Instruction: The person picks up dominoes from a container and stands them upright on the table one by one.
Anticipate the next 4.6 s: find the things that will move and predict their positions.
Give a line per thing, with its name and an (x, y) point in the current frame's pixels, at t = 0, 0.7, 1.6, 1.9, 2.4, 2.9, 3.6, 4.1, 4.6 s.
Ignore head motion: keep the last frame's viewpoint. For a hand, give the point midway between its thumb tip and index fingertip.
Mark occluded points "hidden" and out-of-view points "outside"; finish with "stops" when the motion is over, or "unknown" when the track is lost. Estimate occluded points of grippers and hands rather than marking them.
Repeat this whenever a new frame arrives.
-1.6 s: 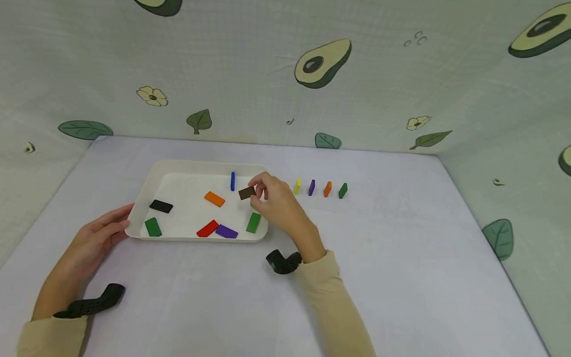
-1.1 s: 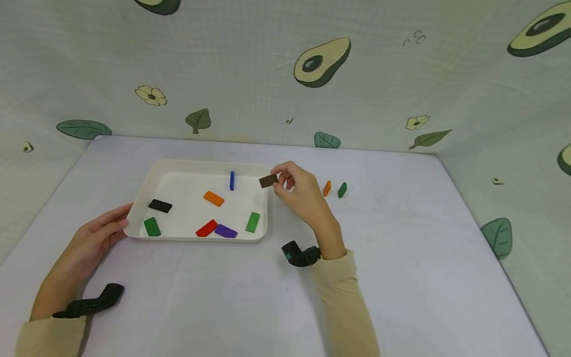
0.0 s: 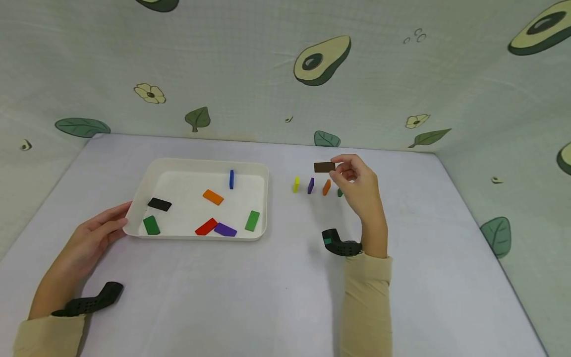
brown domino: (325, 168) (349, 170) (362, 181) (363, 185) (362, 190) (360, 192) stops
right hand: (335, 166) (362, 169) (374, 180) (375, 183) (374, 188) (370, 188) (365, 186) stops

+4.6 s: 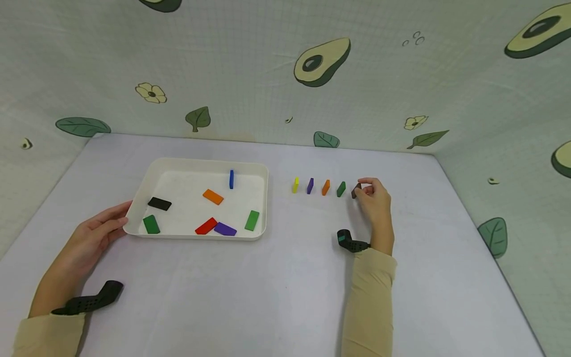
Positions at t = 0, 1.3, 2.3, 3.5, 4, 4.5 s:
right hand: (363, 186) (356, 170) (319, 173) (248, 197) (233, 204) (221, 208)

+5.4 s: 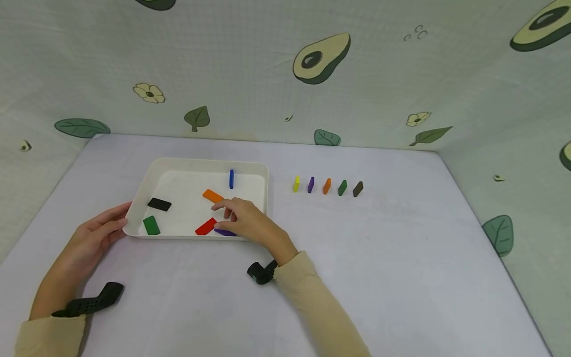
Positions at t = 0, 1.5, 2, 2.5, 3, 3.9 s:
red domino: (206, 227) (207, 227) (208, 225) (208, 223) (207, 221) (226, 208)
right hand: (212, 221) (214, 228) (214, 227) (214, 225) (213, 221) (229, 208)

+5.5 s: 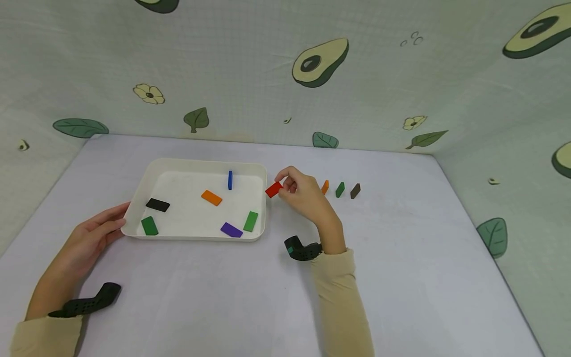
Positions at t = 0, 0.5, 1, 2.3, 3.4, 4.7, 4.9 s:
red domino: (274, 189) (293, 183) (311, 180) (360, 179) (379, 186) (371, 193) (370, 193)
right hand: (280, 187) (301, 181) (321, 178) (375, 175) (392, 184) (380, 189) (379, 189)

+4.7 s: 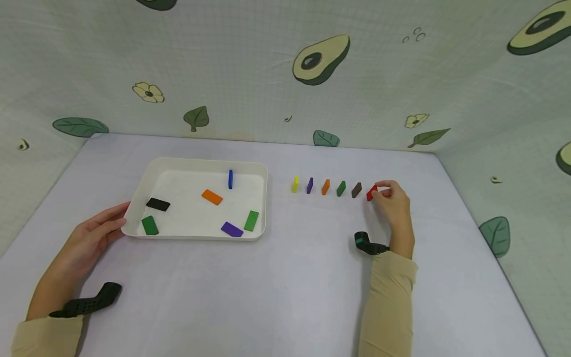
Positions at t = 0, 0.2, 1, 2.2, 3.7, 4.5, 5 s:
right hand: (382, 188) (381, 188) (381, 187) (383, 177) (341, 171) (302, 181) (278, 193)

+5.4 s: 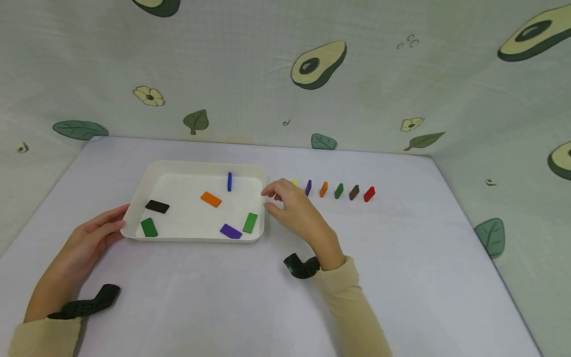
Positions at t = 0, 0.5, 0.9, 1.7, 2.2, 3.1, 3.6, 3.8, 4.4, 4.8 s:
light green domino: (250, 223) (250, 223) (250, 223) (250, 223) (248, 224) (245, 220) (242, 213) (243, 211) (249, 200) (257, 186)
right hand: (264, 202) (254, 210) (247, 218) (241, 228) (245, 227) (239, 225) (236, 218) (237, 216) (244, 206) (255, 195)

